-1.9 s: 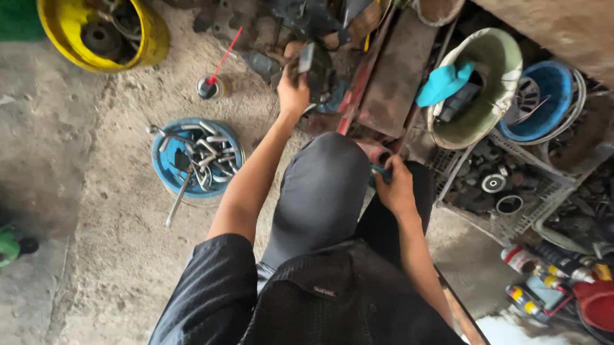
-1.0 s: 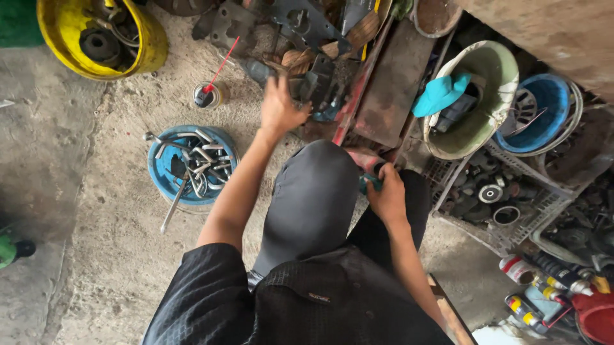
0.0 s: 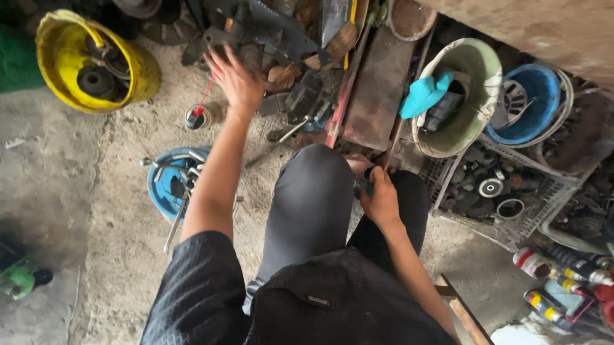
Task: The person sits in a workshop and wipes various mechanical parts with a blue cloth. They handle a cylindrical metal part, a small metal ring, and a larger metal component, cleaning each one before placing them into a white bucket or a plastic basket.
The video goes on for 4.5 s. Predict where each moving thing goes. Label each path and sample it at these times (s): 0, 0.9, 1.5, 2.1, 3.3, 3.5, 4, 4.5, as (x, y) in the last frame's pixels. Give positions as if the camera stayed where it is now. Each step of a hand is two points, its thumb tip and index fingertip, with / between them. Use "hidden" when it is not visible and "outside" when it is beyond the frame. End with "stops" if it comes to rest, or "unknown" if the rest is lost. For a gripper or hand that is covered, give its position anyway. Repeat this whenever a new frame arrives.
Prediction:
teal wiping cloth: (363, 188) (360, 184) (352, 180) (451, 195) (495, 222) (464, 215) (444, 215) (502, 209)
round metal pulley with bearing: (490, 187) (490, 187) (490, 187) (490, 187) (490, 187) (490, 187) (562, 193) outside
left hand: (251, 66)/(223, 41) (296, 62)/(305, 30) (337, 68)/(336, 25) (464, 87)/(476, 60) (491, 173)/(524, 175) (483, 165)/(510, 166) (491, 168)/(508, 168) (600, 223)/(602, 191)
right hand: (364, 187)/(374, 178) (360, 184)/(370, 174) (356, 181)/(365, 168) (453, 195)/(466, 194) (495, 222)/(513, 222) (464, 215)/(492, 209) (448, 214)/(470, 207) (512, 209)/(516, 208)

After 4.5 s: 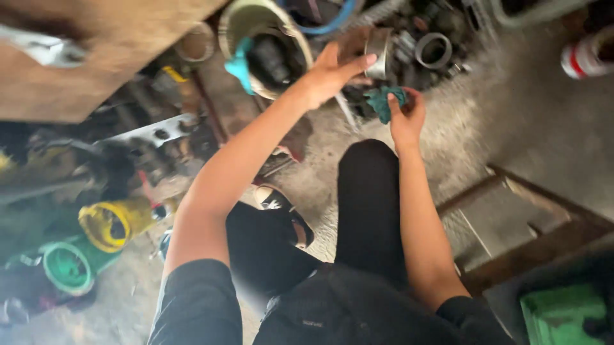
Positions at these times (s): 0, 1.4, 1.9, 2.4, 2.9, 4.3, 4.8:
teal wiping cloth: (386, 102) (213, 159) (226, 142) (193, 178) (183, 191) (181, 225) (153, 211)
round metal pulley with bearing: (377, 54) (220, 171) (222, 169) (198, 173) (183, 188) (159, 198) (148, 204)
left hand: (371, 61)/(368, 30) (211, 163)/(219, 151) (200, 169)/(214, 158) (185, 173)/(193, 153) (159, 180)/(180, 163) (136, 191)/(151, 160) (134, 196)/(147, 161)
right hand: (391, 95)/(401, 89) (201, 173)/(213, 152) (244, 135)/(223, 124) (195, 191)/(189, 181) (198, 207)/(174, 204) (177, 223)/(163, 221) (167, 213)/(134, 216)

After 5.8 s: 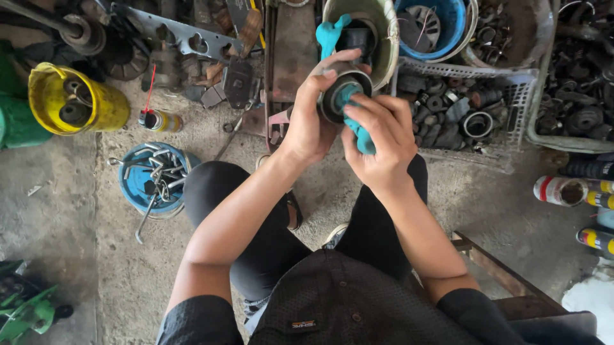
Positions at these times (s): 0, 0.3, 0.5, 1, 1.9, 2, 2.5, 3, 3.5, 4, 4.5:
teal wiping cloth: (357, 123) (347, 137) (340, 138) (366, 124) (376, 121) (378, 129) (360, 121) (345, 133) (357, 123) (358, 110) (366, 92)
round metal pulley with bearing: (345, 95) (336, 94) (340, 96) (357, 98) (358, 83) (356, 85) (344, 85) (346, 85) (355, 92) (348, 101) (348, 100)
left hand: (329, 76)/(356, 54) (321, 76)/(346, 55) (322, 75)/(350, 57) (345, 78)/(369, 59) (358, 92)/(359, 56) (356, 92)/(357, 55) (344, 88)/(345, 59) (337, 66)/(351, 54) (337, 64)/(358, 61) (332, 74)/(351, 67) (327, 66)/(353, 61)
right hand: (350, 120)/(350, 107) (342, 138)/(343, 121) (334, 142)/(331, 126) (357, 127)/(362, 111) (369, 127)/(372, 107) (369, 128)/(373, 110) (366, 133)/(355, 107) (348, 136)/(339, 110) (359, 131)/(352, 107) (357, 109)/(350, 82) (366, 99)/(364, 66)

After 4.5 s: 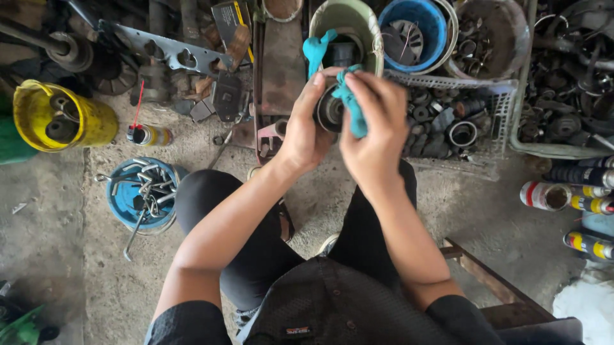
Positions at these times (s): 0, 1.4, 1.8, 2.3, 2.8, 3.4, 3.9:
teal wiping cloth: (351, 100) (366, 105) (342, 97) (360, 82) (343, 90) (386, 99) (392, 113)
round metal pulley with bearing: (335, 108) (341, 114) (332, 112) (344, 128) (299, 147) (401, 213) (398, 165)
left hand: (314, 77)/(339, 72) (339, 101)/(332, 73) (307, 82)/(323, 83) (342, 101)/(340, 90) (297, 86)/(322, 76) (381, 120)/(395, 132) (369, 117)/(377, 125)
right hand: (351, 106)/(349, 76) (368, 110)/(360, 85) (332, 102)/(347, 73) (378, 78)/(359, 75) (333, 111)/(345, 75) (414, 101)/(397, 94) (383, 123)/(395, 103)

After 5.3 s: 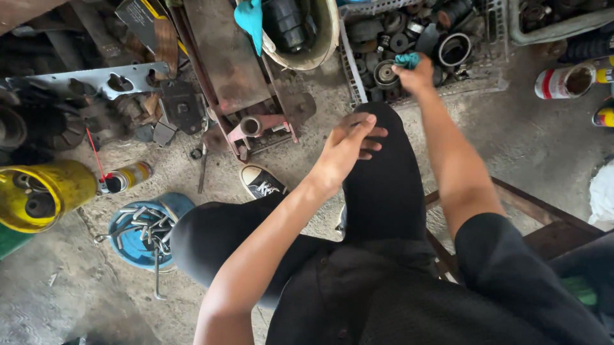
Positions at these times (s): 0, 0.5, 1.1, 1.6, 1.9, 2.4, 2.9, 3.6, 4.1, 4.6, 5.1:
teal wiping cloth: (407, 61) (403, 49) (391, 90) (331, 92) (310, 115) (319, 117) (337, 114) (333, 121) (330, 125) (336, 114) (335, 115)
round metal pulley with bearing: (387, 74) (385, 88) stops
small metal ring sleeve: (414, 30) (409, 35) (346, 91) (276, 184) (273, 191) (299, 184) (308, 188) hidden hidden hidden hidden
left hand: (369, 118)/(371, 117) (362, 115)/(369, 117) (330, 99)/(311, 66) (321, 131)/(297, 91) (308, 135)/(286, 110) (317, 147)/(310, 119) (326, 148)/(316, 117) (319, 143)/(319, 129) (320, 139)/(323, 131) (324, 151)/(328, 138) (315, 131)/(314, 126)
right hand: (392, 66)/(402, 61) (402, 53)/(405, 48) (398, 69)/(383, 78) (360, 83)/(340, 75) (306, 100)/(300, 95) (323, 86)/(314, 95) (346, 89)/(330, 94) (332, 89)/(326, 107) (338, 94)/(323, 103) (343, 86)/(333, 105) (323, 107)/(327, 111)

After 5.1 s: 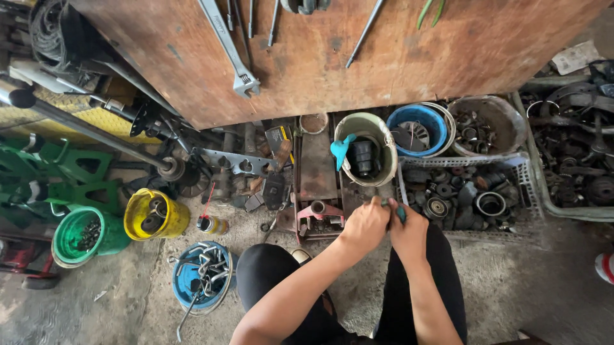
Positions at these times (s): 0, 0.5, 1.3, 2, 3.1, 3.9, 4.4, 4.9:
teal wiping cloth: (399, 212) (397, 214) (408, 225) (418, 226) (476, 247) (427, 232) (369, 197) (373, 203)
small metal ring sleeve: hidden hidden (399, 222) (405, 221) (433, 201) stops
large dark round component: hidden hidden hidden hidden hidden (402, 201) (356, 195) (355, 193)
left hand: (381, 222)/(381, 219) (380, 218)/(382, 212) (402, 232)/(403, 213) (405, 243)/(405, 207) (397, 263)/(390, 232) (366, 187)/(401, 190) (343, 188)/(366, 187) (329, 188)/(352, 183)
right hand: (392, 202)/(393, 210) (389, 217)/(391, 199) (406, 218)/(402, 211) (412, 221)/(414, 218) (468, 242)/(484, 244) (414, 221)/(427, 216) (363, 198)/(367, 170) (368, 190)/(374, 186)

